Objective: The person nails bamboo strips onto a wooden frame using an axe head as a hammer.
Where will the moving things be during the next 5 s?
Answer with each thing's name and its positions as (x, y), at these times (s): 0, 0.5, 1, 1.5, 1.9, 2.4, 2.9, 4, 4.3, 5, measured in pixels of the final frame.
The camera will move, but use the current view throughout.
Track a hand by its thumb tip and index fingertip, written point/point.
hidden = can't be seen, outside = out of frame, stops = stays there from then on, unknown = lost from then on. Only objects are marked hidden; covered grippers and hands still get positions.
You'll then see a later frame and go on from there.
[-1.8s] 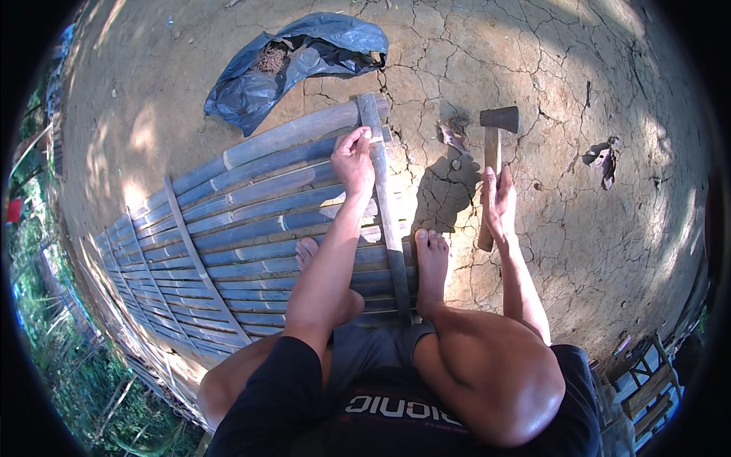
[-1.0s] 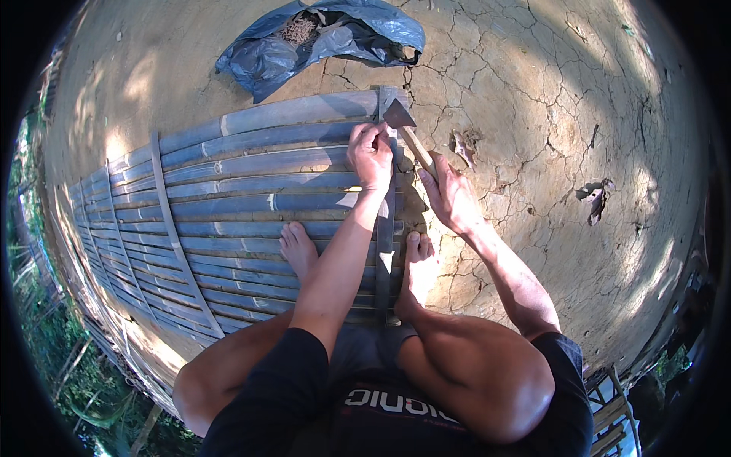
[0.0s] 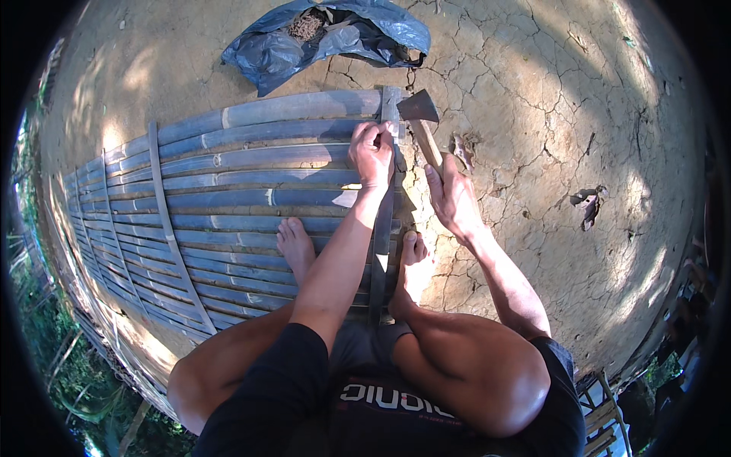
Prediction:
small axe with wooden handle: (427, 142) (433, 141) (433, 137) (419, 137) (411, 135) (416, 135) (436, 141) (424, 148) (415, 147) (413, 147)
left hand: (387, 129)/(386, 123) (382, 152)/(374, 132) (364, 134)/(368, 117) stops
right hand: (429, 167)/(438, 167) (437, 164)/(447, 166) (435, 159)/(442, 165) (431, 160)/(439, 159) (430, 159)/(436, 148) (429, 162)/(435, 154) (432, 159)/(438, 147) (430, 166)/(436, 153) (425, 169)/(432, 157) (421, 170)/(430, 169)

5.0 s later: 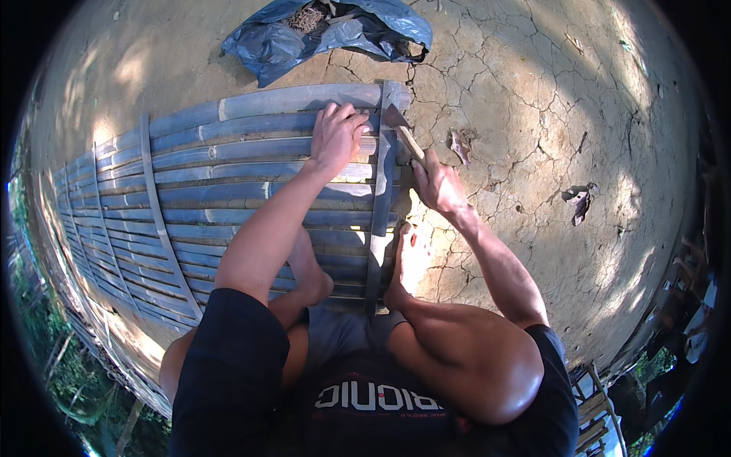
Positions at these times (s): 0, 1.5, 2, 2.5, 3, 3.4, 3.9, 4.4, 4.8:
small axe with wooden handle: (411, 144) (505, 170) stops
left hand: (363, 129)/(367, 116) (358, 178)/(360, 162) (358, 175)/(360, 158) (352, 201)/(356, 180) stops
right hand: (418, 166)/(427, 166) (401, 181)/(400, 165) (401, 178)/(402, 162) (394, 199)/(402, 196) stops

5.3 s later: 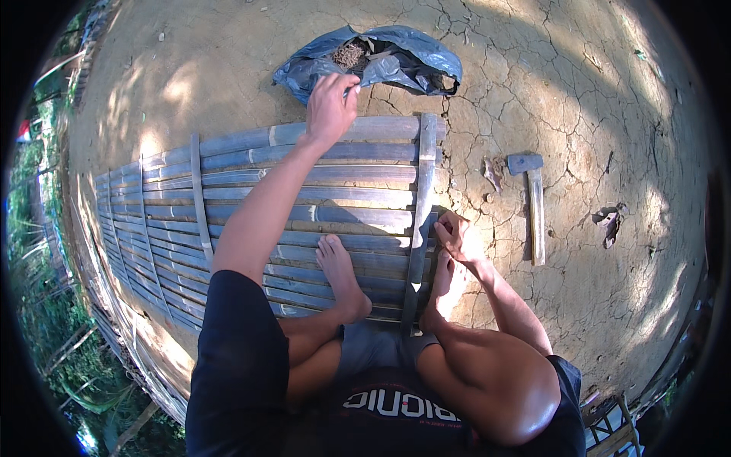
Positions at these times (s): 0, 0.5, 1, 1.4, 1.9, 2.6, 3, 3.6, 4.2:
small axe with wooden handle: (536, 194) (536, 194) (536, 194) (536, 190) (483, 221) (478, 223) (455, 223) (446, 223) (467, 215)
small metal nail: hidden hidden (353, 60) (389, 164) (421, 203) (423, 196) (422, 195) (418, 199) hidden
left hand: (358, 93)/(358, 87) (361, 67)/(368, 64) (353, 62)/(351, 60) (393, 167)/(391, 162) (415, 204)/(417, 196) (420, 196)/(420, 193) (419, 200)/(421, 193) (419, 200)/(418, 198) (422, 239)/(409, 234)
right hand: (437, 225)/(442, 225) (443, 225)/(446, 227) (489, 205)/(492, 203) (533, 204)/(547, 194) (475, 233)/(473, 240) (472, 237)/(476, 237) (456, 240)/(464, 223) (446, 237)/(456, 227) (466, 229)/(472, 227)

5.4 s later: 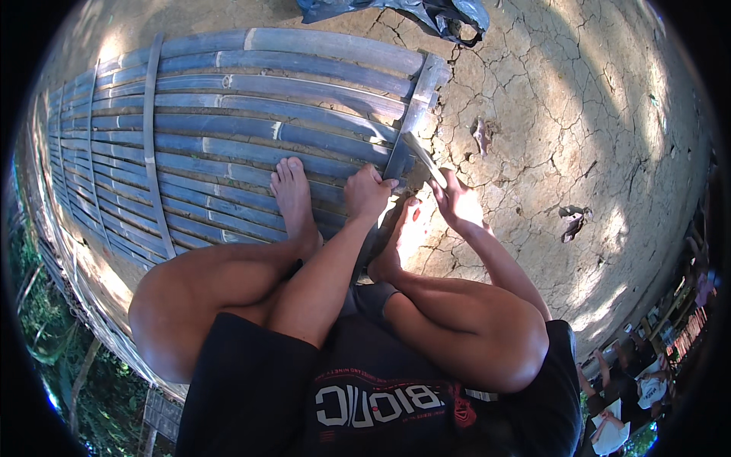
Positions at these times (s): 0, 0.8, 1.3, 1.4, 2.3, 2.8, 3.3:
small axe with wooden handle: (426, 161) (448, 163) (443, 164) (431, 160) (462, 176) (439, 165) (427, 161)
right hand: (431, 183)/(440, 166) (445, 178)/(452, 168) (434, 179)/(442, 168) (433, 176)/(439, 167) (433, 176)/(441, 158) (430, 175)/(438, 167) (423, 179)/(433, 167)

